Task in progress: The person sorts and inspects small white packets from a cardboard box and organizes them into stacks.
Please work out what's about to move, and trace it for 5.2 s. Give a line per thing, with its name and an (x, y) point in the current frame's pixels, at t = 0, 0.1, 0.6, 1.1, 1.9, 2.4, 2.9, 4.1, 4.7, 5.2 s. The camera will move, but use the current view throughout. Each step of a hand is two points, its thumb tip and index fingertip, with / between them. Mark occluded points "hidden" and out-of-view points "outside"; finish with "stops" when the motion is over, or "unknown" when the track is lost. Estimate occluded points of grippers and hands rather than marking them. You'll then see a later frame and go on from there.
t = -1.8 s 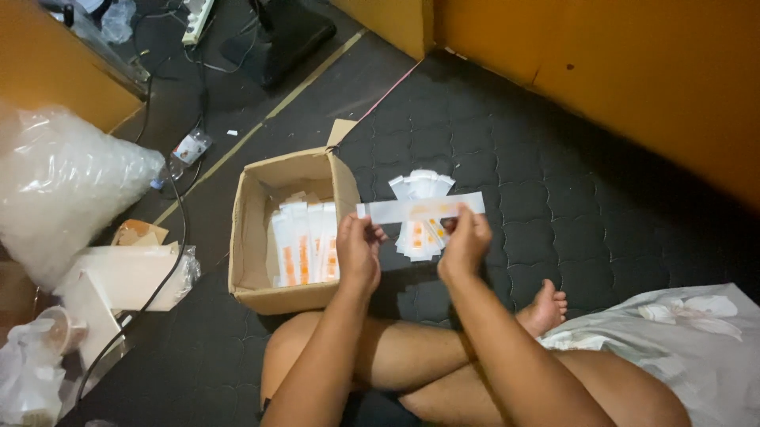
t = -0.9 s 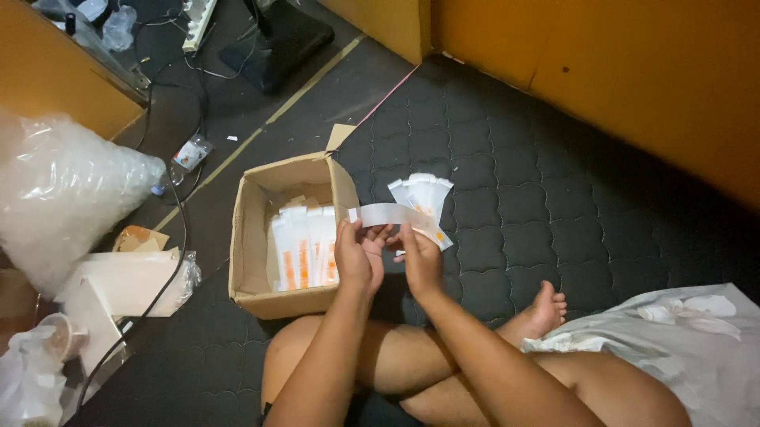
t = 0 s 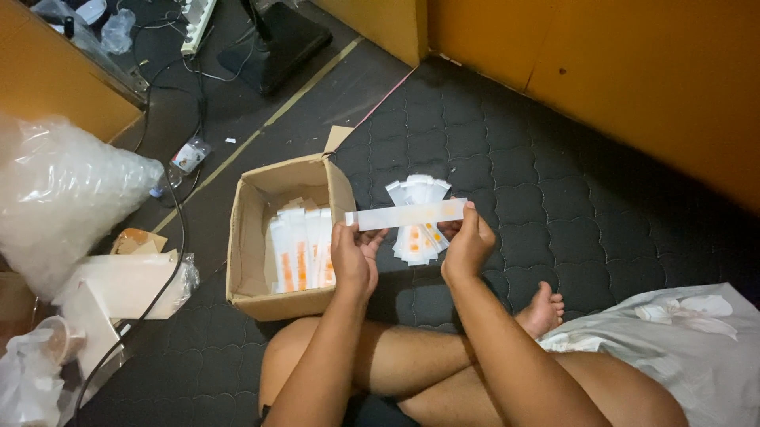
white packet with orange print: (406, 215) (407, 215) (405, 215) (407, 212) (395, 208) (399, 209) (401, 212) (401, 211) (421, 248) (419, 245)
left hand: (354, 222)/(356, 224) (353, 222)/(355, 223) (353, 222)/(355, 219) (359, 221)/(349, 215) (353, 216)/(356, 208) (348, 212)/(354, 218) (350, 213)/(354, 222) (349, 214)/(354, 219) (408, 220)/(406, 219) (407, 193)/(404, 201)
right hand: (469, 203)/(454, 209) (467, 202)/(452, 208) (468, 204)/(453, 207) (469, 197)/(454, 201) (452, 209)/(445, 198) (456, 199)/(453, 206) (461, 199)/(460, 211) (459, 200)/(460, 212) (410, 229)/(405, 223) (415, 230)/(426, 239)

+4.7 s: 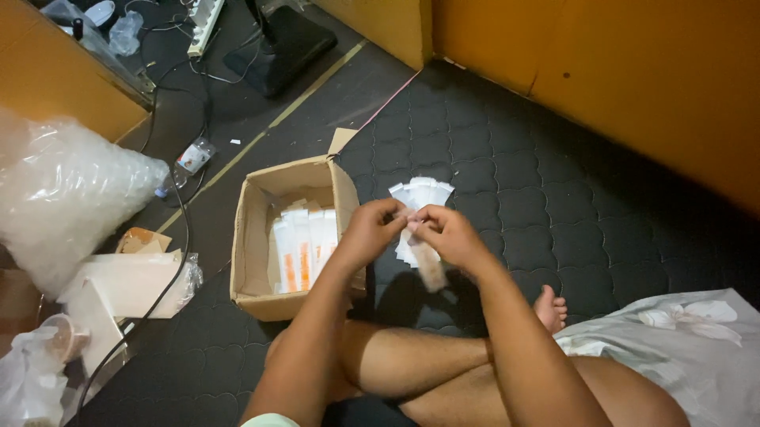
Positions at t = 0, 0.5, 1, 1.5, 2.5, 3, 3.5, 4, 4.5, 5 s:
white packet with orange print: (422, 249) (420, 246) (408, 211) (408, 211) (407, 211) (419, 213) (426, 228) (427, 228) hidden hidden
left hand: (409, 221)/(407, 220) (408, 195)/(405, 202) (404, 164)/(399, 170) (403, 162)/(398, 167) (402, 164)/(398, 169) (420, 238)/(413, 235) (421, 252)/(413, 251) (422, 252)/(415, 252) (372, 231)/(381, 238) (309, 241)/(306, 239)
right hand: (411, 230)/(406, 224) (416, 231)/(427, 239) (417, 270)/(414, 263) (417, 270)/(414, 264) (416, 249)/(416, 248) (423, 223)/(425, 221) (443, 248)/(441, 227) (440, 244)/(432, 227) (400, 219)/(393, 211) (321, 241)/(322, 243)

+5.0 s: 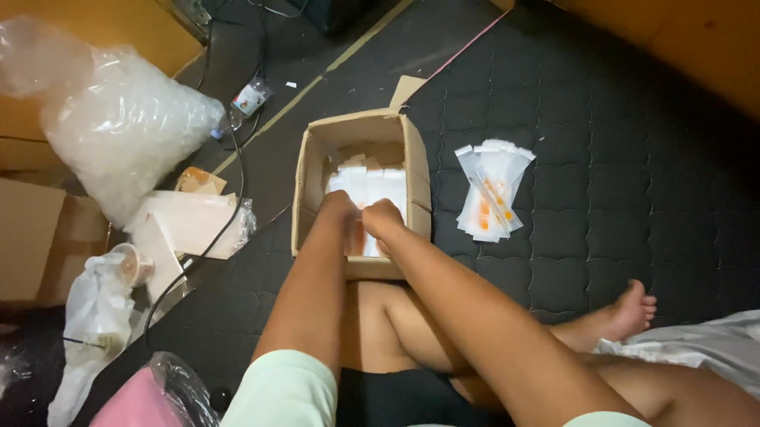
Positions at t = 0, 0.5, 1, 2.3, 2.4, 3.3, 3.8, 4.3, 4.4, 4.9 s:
white packet with orange print: (355, 216) (353, 211) (434, 182) (478, 187) (479, 187) (477, 187) (478, 187) (477, 188) (479, 188) (489, 217)
left hand: (353, 212)/(350, 209) (335, 197)/(337, 198) (419, 176)/(424, 182) (436, 190)/(439, 190) (436, 190)/(440, 190) (434, 190)/(437, 190) (433, 190)/(437, 193) (432, 190)/(436, 191) (432, 190)/(437, 192) (487, 187)/(481, 185)
right hand: (369, 218)/(368, 218) (365, 200)/(368, 190) (436, 219)/(436, 216) (551, 186)/(539, 182) (551, 187)/(539, 180) (549, 188)/(537, 185) (549, 188)/(537, 184) (549, 187)/(536, 186) (548, 187)/(535, 186) (493, 201)/(491, 204)

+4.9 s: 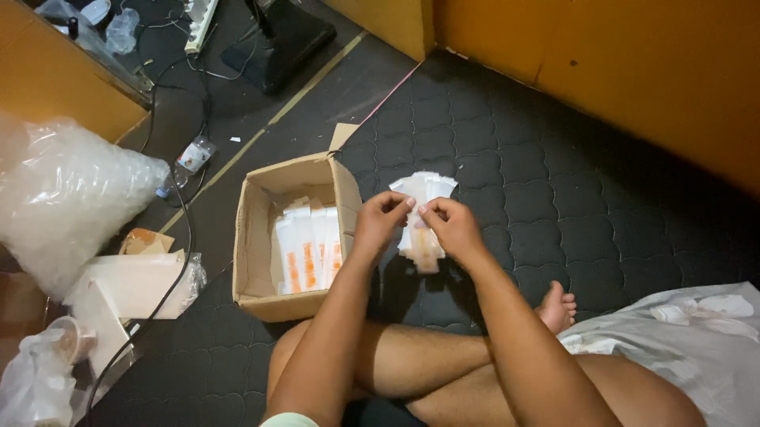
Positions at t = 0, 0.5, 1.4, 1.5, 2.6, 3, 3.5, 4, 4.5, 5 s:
white packet with orange print: (420, 228) (415, 208) (409, 196) (409, 196) (408, 195) (415, 195) (442, 203) stops
left hand: (414, 201)/(410, 200) (411, 171)/(409, 171) (401, 155)/(400, 154) (401, 155)/(400, 154) (403, 155)/(402, 155) (416, 160)/(412, 157) (400, 203)/(402, 205) (384, 212)/(388, 214) (380, 212)/(383, 213) (379, 212)/(381, 213)
right hand: (422, 213)/(421, 215) (422, 222)/(420, 224) (421, 252)/(424, 252) (421, 251)/(423, 252) (418, 254)/(419, 252) (404, 249)/(412, 243) (414, 211)/(415, 211) (455, 196)/(447, 206) (490, 192)/(479, 197) (489, 191)/(479, 195)

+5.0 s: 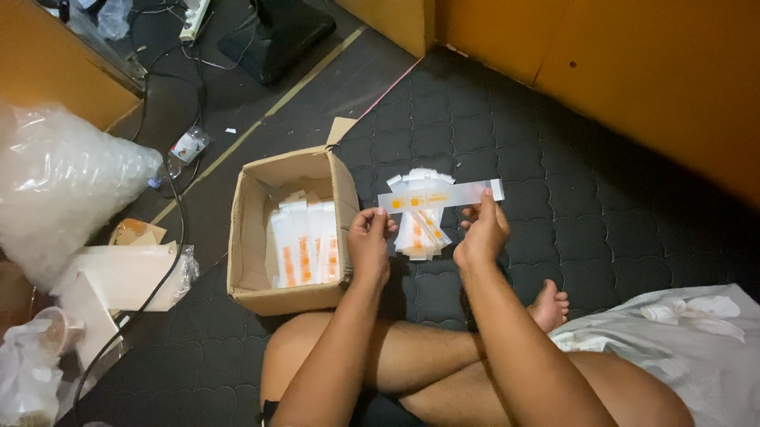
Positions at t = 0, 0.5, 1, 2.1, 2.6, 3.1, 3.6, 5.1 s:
white packet with orange print: (441, 197) (439, 197) (439, 197) (434, 214) (437, 202) (437, 203) (438, 203) (430, 240)
left hand: (379, 209)/(382, 210) (379, 210)/(381, 210) (379, 212)/(381, 211) (387, 211)/(384, 206) (374, 211)/(378, 213) (375, 213)/(379, 213) (374, 213)/(379, 215) (416, 204)/(421, 199)
right hand: (490, 191)/(479, 194) (489, 190)/(479, 195) (489, 191)/(478, 195) (402, 218)/(405, 221) (461, 195)/(453, 203) (479, 193)/(472, 194) (479, 194)/(474, 194) (415, 214)/(414, 221)

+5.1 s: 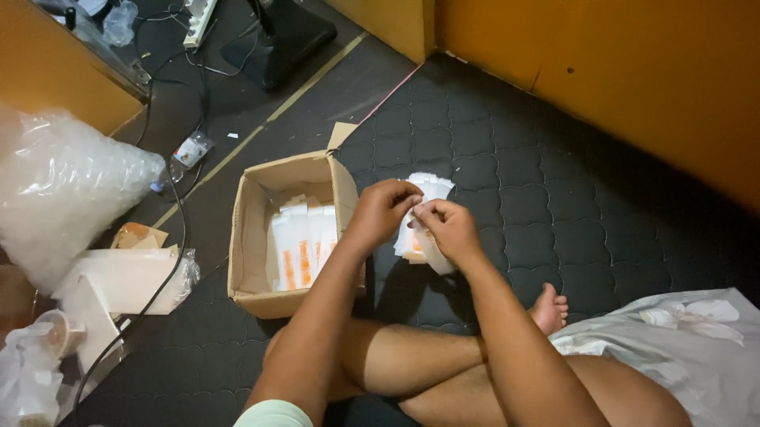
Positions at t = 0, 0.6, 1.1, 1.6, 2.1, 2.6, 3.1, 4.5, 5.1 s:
white packet with orange print: (429, 237) (414, 227) (411, 221) (412, 222) (411, 223) (411, 224) (430, 208) (417, 209) (415, 209)
left hand: (415, 202)/(420, 197) (402, 178)/(400, 178) (400, 164)/(399, 165) (399, 166)/(400, 168) (400, 168)/(399, 169) (399, 168)/(398, 169) (390, 207)/(392, 217) (370, 217)/(374, 214) (370, 217)/(373, 216)
right hand: (414, 212)/(413, 219) (414, 224)/(421, 228) (416, 250)/(420, 247) (416, 251)/(421, 249) (415, 252)/(419, 251) (414, 253)/(419, 251) (411, 219)/(415, 221) (473, 200)/(466, 203) (472, 199)/(464, 205)

